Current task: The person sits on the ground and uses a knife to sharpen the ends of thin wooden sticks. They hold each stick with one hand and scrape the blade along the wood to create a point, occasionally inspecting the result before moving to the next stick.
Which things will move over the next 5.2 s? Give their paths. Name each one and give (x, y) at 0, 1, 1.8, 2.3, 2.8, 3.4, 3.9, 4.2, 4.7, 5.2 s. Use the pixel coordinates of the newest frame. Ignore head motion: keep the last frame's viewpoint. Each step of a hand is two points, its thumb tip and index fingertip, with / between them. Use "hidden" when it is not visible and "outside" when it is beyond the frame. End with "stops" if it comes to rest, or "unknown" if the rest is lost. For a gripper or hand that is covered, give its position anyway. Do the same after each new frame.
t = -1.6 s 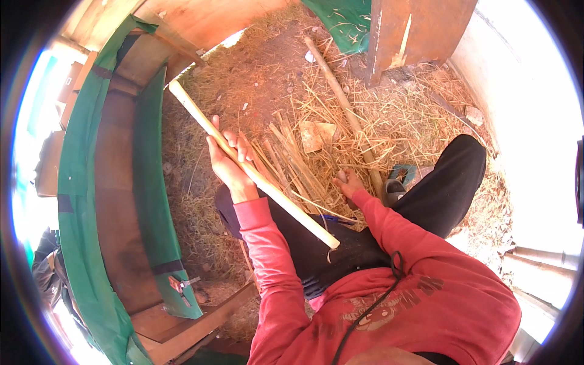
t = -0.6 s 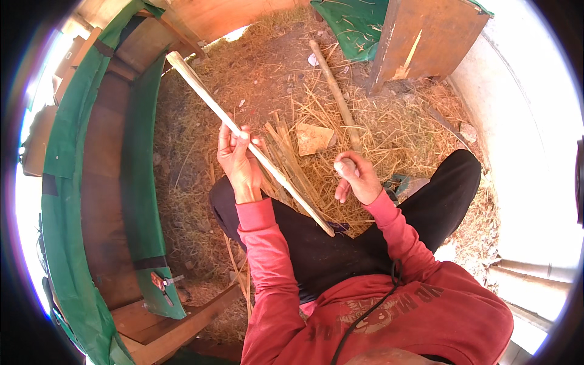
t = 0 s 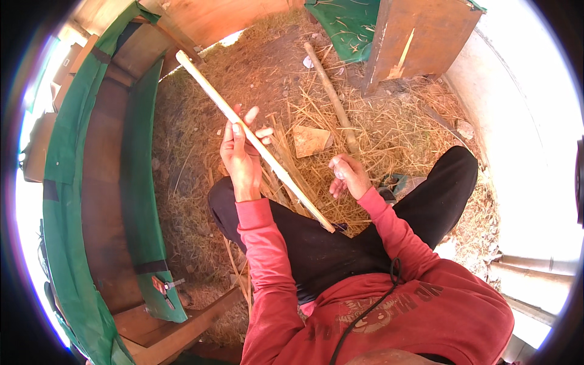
pale wooden stick: (253, 140) (261, 151) (251, 164) (254, 162) (255, 148) (241, 131) (221, 138) (223, 126) (275, 119) (279, 122)
machete with wooden handle: (340, 171) (348, 147) (356, 125) (352, 143) stops
small blue-handled knife: (340, 226) (340, 226) (340, 226) (340, 226) (340, 226) (340, 226) (340, 226) (308, 218) (318, 172) (331, 124)
left hand: (235, 126)/(237, 108) (216, 134)/(219, 130) (214, 139)/(219, 127) (221, 138)/(224, 122) (218, 126)/(226, 111) (172, 90)/(175, 84) (153, 106)/(152, 103) (156, 107)/(152, 106) (241, 107)/(233, 106) (245, 109)/(235, 101)
right hand: (335, 159)/(330, 168) (361, 145)/(350, 144) (391, 123)/(377, 118) (361, 155)/(373, 149) (319, 211)/(322, 211) (345, 234)/(348, 226) (323, 228)/(325, 224) (329, 238)/(327, 234) (330, 215)/(331, 207) (335, 153)/(335, 149)

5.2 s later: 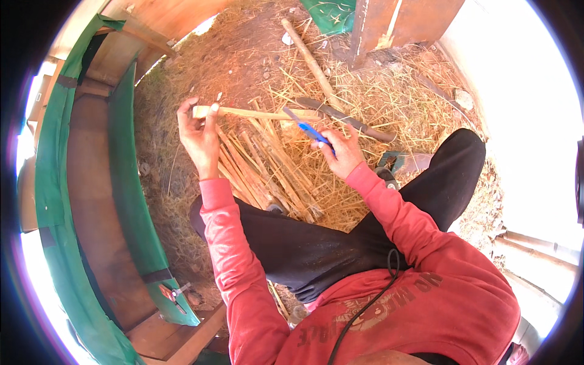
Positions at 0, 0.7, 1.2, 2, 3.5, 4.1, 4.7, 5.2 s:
pale wooden stick: (255, 114) (265, 117) (262, 115) (271, 146) (278, 151) (289, 144) (288, 139) (280, 142)
small blue-handled knife: (306, 128) (296, 155) (321, 106) (257, 191) (321, 157) (335, 141) (321, 142) (304, 144)
left hand: (215, 107)/(203, 100) (233, 117)/(227, 100) (230, 115)/(224, 102) (241, 160)/(233, 150) (246, 169)/(241, 159) (255, 166)/(251, 154) (252, 159)/(246, 149) (242, 163)/(237, 151)
right hand: (324, 140)/(323, 134) (309, 150)/(313, 148) (310, 121)/(314, 120) (281, 162)/(285, 150) (313, 152)/(311, 143) (320, 153)/(318, 138) (321, 144)/(327, 141) (287, 157)/(288, 148)

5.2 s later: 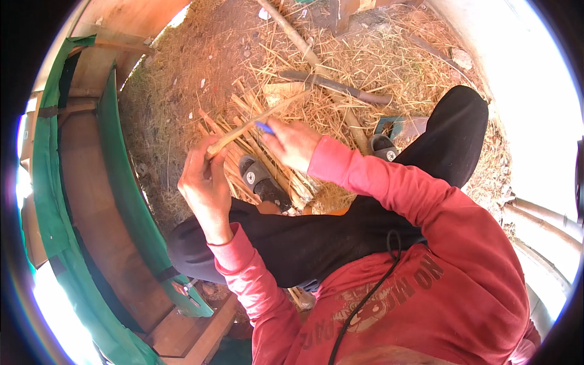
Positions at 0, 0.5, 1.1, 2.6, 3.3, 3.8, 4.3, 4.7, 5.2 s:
pale wooden stick: (256, 121) (258, 122) (262, 121) (261, 120) (259, 112) (270, 115) (265, 114) stops
small blue-handled knife: (261, 125) (275, 121) (289, 115) (275, 115) (295, 126) (282, 119) (284, 116) (288, 117) (274, 120)
left hand: (220, 150)/(212, 138) (222, 148)/(215, 138) (229, 144)/(221, 133) (228, 147)/(226, 133) (226, 135)/(221, 122) (239, 138)/(236, 123) (236, 137)/(231, 126) stops
right hand: (270, 135)/(272, 125) (278, 133)/(280, 120) (292, 120)/(296, 114) (280, 132)/(284, 126) (298, 130)/(310, 131) (280, 131)/(286, 123) (285, 129)/(290, 121) stops

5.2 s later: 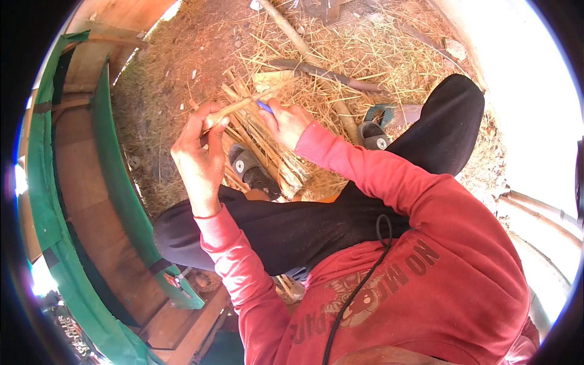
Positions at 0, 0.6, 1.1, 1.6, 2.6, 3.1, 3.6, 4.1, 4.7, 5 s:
pale wooden stick: (248, 100) (242, 102) (248, 96) (243, 104) (241, 102) (243, 102) (240, 102) (236, 95) (243, 99) (240, 103)
small blue-handled knife: (261, 105) (265, 101) (336, 101) (249, 109) (257, 104) (280, 100) (320, 96) (263, 102) (254, 103) (285, 100)
left hand: (221, 120)/(216, 106) (220, 122)/(216, 108) (212, 119)/(207, 107) (212, 129)/(211, 113) (211, 129)/(208, 114) (214, 127)/(210, 112) (214, 120)/(209, 107) (205, 105)/(195, 103) (211, 116)/(204, 108) (209, 126)/(202, 115)
right hand: (270, 112)/(277, 108) (271, 111)/(279, 106) (317, 105)/(321, 100) (252, 119)/(258, 115) (262, 113)/(270, 109) (277, 108)/(284, 105) (314, 98)/(322, 99) (259, 110)/(269, 112) (254, 116)/(263, 113) (276, 112)/(282, 108)

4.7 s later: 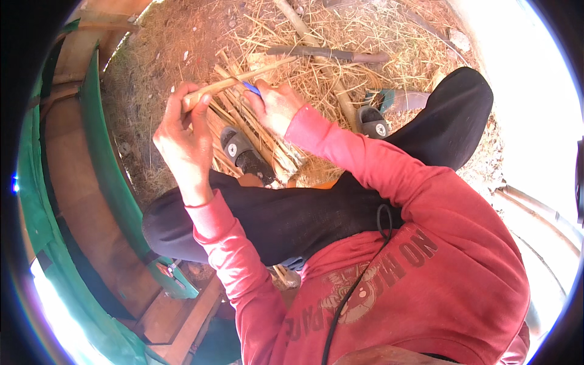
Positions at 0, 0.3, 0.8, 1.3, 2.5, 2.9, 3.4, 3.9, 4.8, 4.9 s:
pale wooden stick: (235, 80) (233, 85) (235, 84) (244, 78) (235, 82) (241, 83) (232, 87) (225, 89) (224, 69) (225, 68)
small blue-handled knife: (247, 86) (280, 82) (250, 86) (290, 76) (240, 83) (278, 82) (247, 89) (250, 89) (262, 66) (262, 64)
left hand: (201, 100)/(192, 91) (198, 111)/(191, 100) (201, 107)/(194, 96) (208, 105)/(202, 94) (199, 103)/(194, 91) (204, 107)/(199, 95) (200, 113)/(196, 102) (197, 115)/(191, 104) (179, 79)/(172, 80) (179, 78)/(173, 78)
right hand: (247, 99)/(256, 96) (270, 95)/(277, 91) (258, 95)/(263, 89) (281, 84)/(289, 84) (249, 83)/(249, 84) (263, 95)/(270, 90) (251, 97)/(258, 89) (256, 99)/(261, 93) (258, 76)/(266, 77) (258, 74)/(266, 76)

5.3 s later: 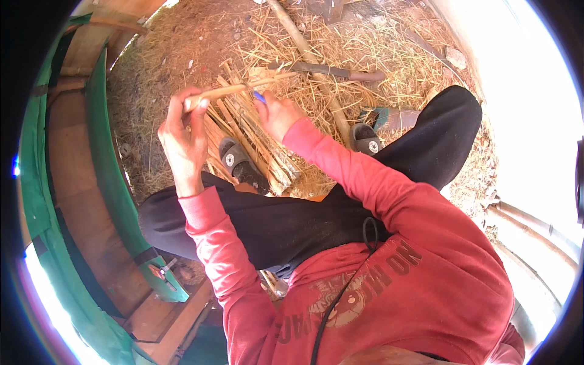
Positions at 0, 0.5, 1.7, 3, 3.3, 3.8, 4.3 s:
pale wooden stick: (239, 88) (240, 99) (240, 97) (237, 98) (244, 101) (238, 103) (237, 103)
small blue-handled knife: (255, 94) (238, 106) (275, 97) (261, 98) (284, 94) (257, 104) (258, 106)
left hand: (201, 101)/(197, 92) (203, 117)/(197, 107) (211, 113)/(207, 102) (208, 118)/(204, 107) (211, 118)/(208, 108) (210, 128)/(207, 115) (206, 121)/(202, 111)
right hand: (254, 105)/(261, 103) (246, 113)/(253, 107) (268, 99)/(275, 100) (262, 106)/(269, 103) (278, 92)/(286, 91) (255, 112)/(259, 107) (256, 112)/(263, 110)

